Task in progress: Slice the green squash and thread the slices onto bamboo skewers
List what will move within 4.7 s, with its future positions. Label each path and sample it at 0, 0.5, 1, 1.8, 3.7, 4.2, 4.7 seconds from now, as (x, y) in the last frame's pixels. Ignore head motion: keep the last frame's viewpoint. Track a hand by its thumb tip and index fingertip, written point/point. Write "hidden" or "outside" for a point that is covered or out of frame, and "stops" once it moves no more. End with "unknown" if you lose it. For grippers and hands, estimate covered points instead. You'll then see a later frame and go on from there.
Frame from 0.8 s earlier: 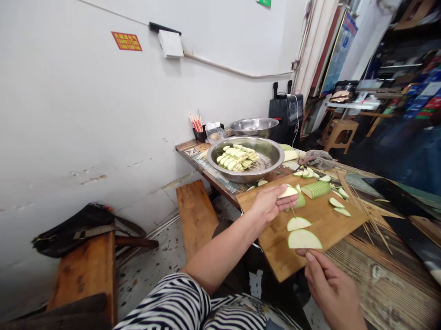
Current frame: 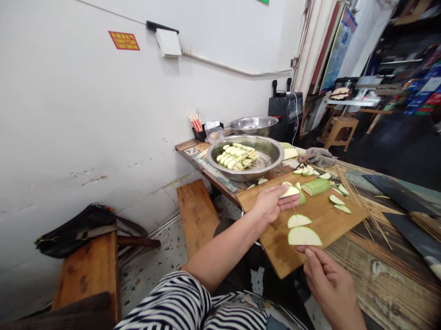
bamboo skewer with squash slices: (302, 230) (299, 229) (300, 226) (327, 231) hidden hidden (305, 238)
half-moon green squash slice: (290, 192) (288, 194) (294, 200) (322, 211) hidden hidden (297, 216)
left hand: (288, 185)/(290, 187) (286, 187)/(288, 188) (293, 195)/(295, 196) (313, 179)/(313, 176) (280, 188)/(287, 188) stops
right hand: (305, 253)/(296, 248) (302, 250)/(294, 247) (301, 245)/(294, 243) (332, 256)/(319, 250) unknown

